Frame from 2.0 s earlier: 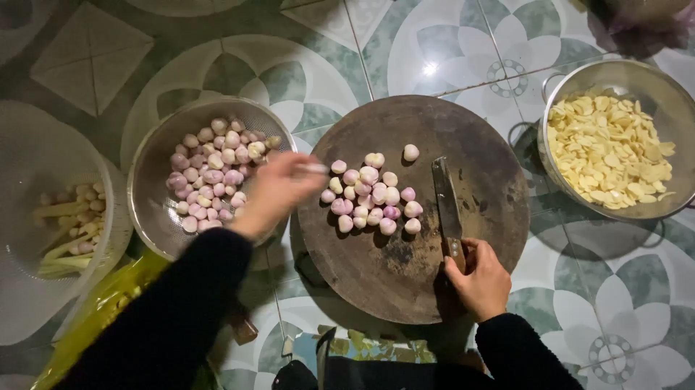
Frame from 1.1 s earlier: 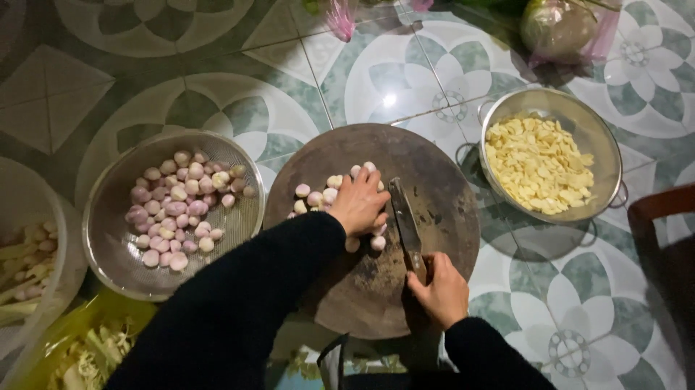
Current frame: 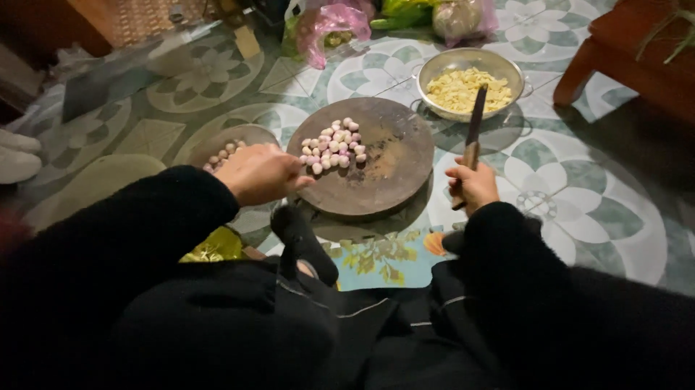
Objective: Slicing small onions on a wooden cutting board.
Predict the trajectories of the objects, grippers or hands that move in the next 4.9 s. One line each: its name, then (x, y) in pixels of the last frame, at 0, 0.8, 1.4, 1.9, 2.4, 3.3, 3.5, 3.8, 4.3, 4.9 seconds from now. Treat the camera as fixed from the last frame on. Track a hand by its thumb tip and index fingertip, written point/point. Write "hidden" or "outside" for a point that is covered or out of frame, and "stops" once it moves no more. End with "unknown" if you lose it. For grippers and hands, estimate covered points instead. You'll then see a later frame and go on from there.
kitchen knife with wooden handle: (472, 141) (461, 257) (459, 254) (457, 254) (452, 254) (455, 267) (453, 267) (457, 258) (455, 251) (455, 264)
left hand: (307, 178)/(287, 184) (339, 305)/(355, 298) (428, 218)/(428, 220) (430, 218)/(425, 213) (423, 221)/(430, 215) (427, 229)/(432, 221) (428, 229)/(433, 220) (424, 229)/(430, 222) stops
right hand: (450, 173)/(457, 160) (446, 270)/(440, 274) (451, 281)/(445, 278) (464, 290)/(469, 264) (464, 295)/(472, 259) (470, 300)/(469, 263) (464, 302)/(465, 265) (466, 293)/(468, 257) (465, 294)/(468, 256) (467, 304)/(466, 268)

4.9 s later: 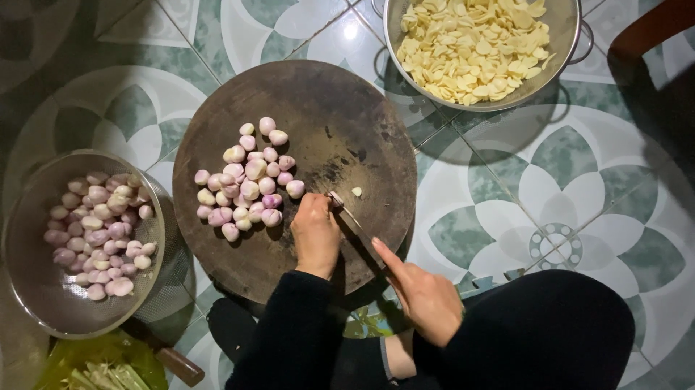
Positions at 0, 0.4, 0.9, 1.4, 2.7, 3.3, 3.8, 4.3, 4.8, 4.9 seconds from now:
kitchen knife with wooden handle: (367, 238) (354, 216) (357, 232) (359, 229) (353, 215) (362, 228) (372, 236) (373, 228) stops
pale peeled shallot: (332, 200) (332, 200) (330, 199) (331, 200) (339, 205) (339, 204) (339, 203) (345, 203) stops
left hand: (326, 209)/(330, 202) (327, 207)/(332, 205) (326, 210)/(329, 203) (327, 210)/(331, 202) (337, 213)/(340, 210) (336, 214)/(338, 208) (333, 215)/(335, 207) (340, 210)/(343, 202) stops
right hand: (388, 277)/(378, 240) (379, 259)/(367, 218) (385, 273)/(370, 236) (381, 270)/(371, 236) (384, 259)/(365, 224) (391, 270)/(373, 235) (401, 286)/(386, 246) (395, 279)/(388, 236) stops

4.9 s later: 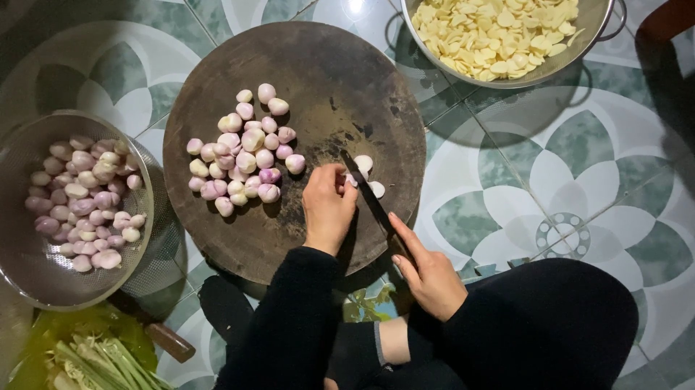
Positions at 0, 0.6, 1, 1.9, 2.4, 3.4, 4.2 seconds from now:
kitchen knife with wooden handle: (377, 206) (380, 200) (375, 208) (376, 203) (384, 197) (394, 193) (390, 194)
left hand: (347, 185)/(342, 171) (350, 185)/(346, 175) (344, 183)/(347, 169) (344, 181)/(348, 174) (354, 178)/(351, 157) (367, 169)/(360, 155) (352, 174)/(346, 164)
right hand: (399, 263)/(393, 214) (399, 259)/(398, 213) (393, 261)/(387, 214) (396, 253)/(387, 206) (400, 247)/(396, 199) (406, 241)/(405, 194) (403, 246)/(402, 199)

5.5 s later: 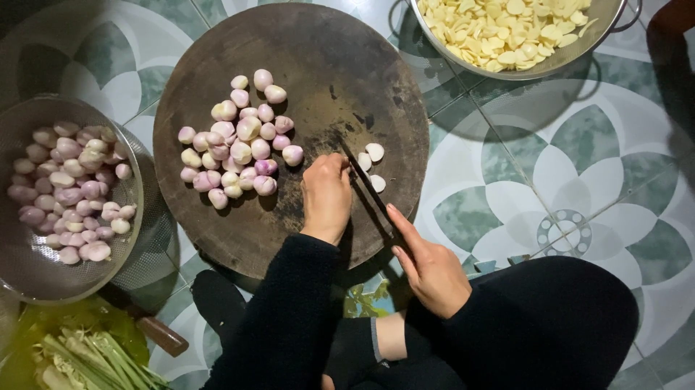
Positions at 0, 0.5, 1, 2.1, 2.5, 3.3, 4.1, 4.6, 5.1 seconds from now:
kitchen knife with wooden handle: (375, 197) (362, 185) (375, 205) (371, 199) (366, 206) (361, 215) (376, 201) (370, 206) (375, 201)
pale peeled shallot: (346, 165) hidden hidden hidden (314, 165) (322, 170) hidden hidden hidden
pinkish-white peeled shallot: (293, 155) (293, 155) (293, 155) (293, 155) (293, 155) (293, 155) (293, 155) (293, 155) (339, 169)
left hand: (344, 166)/(348, 166) (344, 165)/(344, 165) (327, 169)/(333, 156) (322, 157)/(310, 162) (308, 165)/(309, 173) (321, 173)/(318, 178) outside (233, 186)/(237, 169) (333, 195)/(339, 180)
right hand: (399, 250)/(389, 205) (384, 232)/(374, 187) (402, 259)/(393, 213) (392, 261)/(391, 214) (387, 266)/(384, 218) (390, 267)/(378, 222) (395, 257)/(394, 210) stops

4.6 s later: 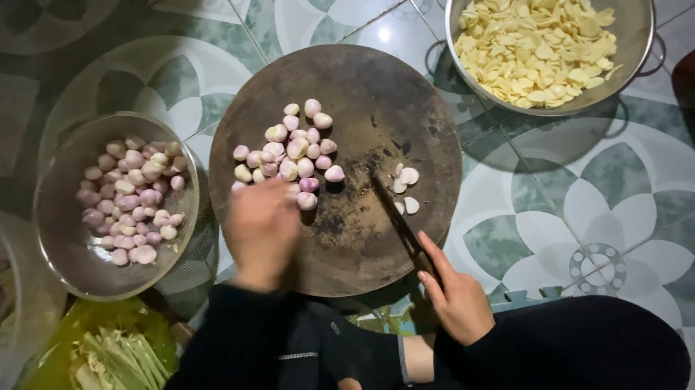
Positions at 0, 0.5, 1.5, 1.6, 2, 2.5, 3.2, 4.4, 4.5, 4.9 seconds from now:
kitchen knife with wooden handle: (404, 227) (410, 223) (397, 204) (399, 203) (404, 219) (408, 226) (413, 223) (411, 207) (411, 226) (399, 213)
pinkish-white peeled shallot: (335, 173) (378, 190) stops
left hand: (284, 200)/(289, 185) (371, 214)/(378, 200) (379, 199)/(384, 188) (377, 199)/(383, 188) (376, 203)/(380, 189) (371, 201)/(378, 189) (380, 201)/(377, 187) (375, 195)/(382, 196) (374, 199)/(381, 193) (375, 202)/(380, 190)
right hand: (424, 278)/(424, 235) (426, 278)/(427, 232) (413, 255)/(409, 215) (418, 255)/(413, 214) (425, 275)/(420, 232) (429, 284)/(423, 239) (434, 274)/(431, 231) (426, 257)/(422, 215) (430, 268)/(427, 226) (415, 259)/(411, 219)

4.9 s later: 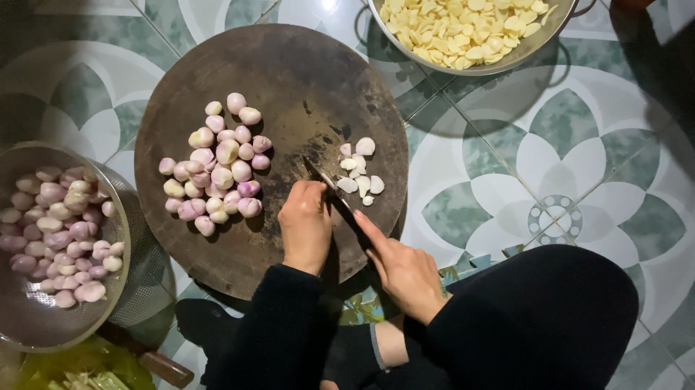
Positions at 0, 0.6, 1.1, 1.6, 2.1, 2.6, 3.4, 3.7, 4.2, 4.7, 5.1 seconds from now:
kitchen knife with wooden handle: (347, 208) (362, 227) (346, 206) (357, 219) (359, 216) (360, 213) (356, 215) (363, 207) (365, 215) (366, 224) (359, 221)
small pink peeled shallot: (261, 161) (261, 161) (261, 161) (261, 161) (261, 161) (261, 161) hidden hidden (332, 186) stops
left hand: (322, 200)/(324, 188) (320, 198)/(322, 189) (322, 197)/(325, 193) (321, 202)/(322, 192) (324, 197)/(326, 186) (328, 196)/(331, 186) (261, 169)/(265, 157) (313, 188)/(305, 175) (325, 199)/(326, 186) stops
right hand: (372, 253)/(360, 213) (391, 272)/(379, 228) (376, 254)/(364, 211) (388, 268)/(374, 226) (387, 267)/(376, 223) (389, 265)/(376, 221) (390, 260)/(377, 219) (393, 256)/(384, 214) (394, 265)/(384, 220) (394, 278)/(381, 236) (391, 268)/(375, 226)

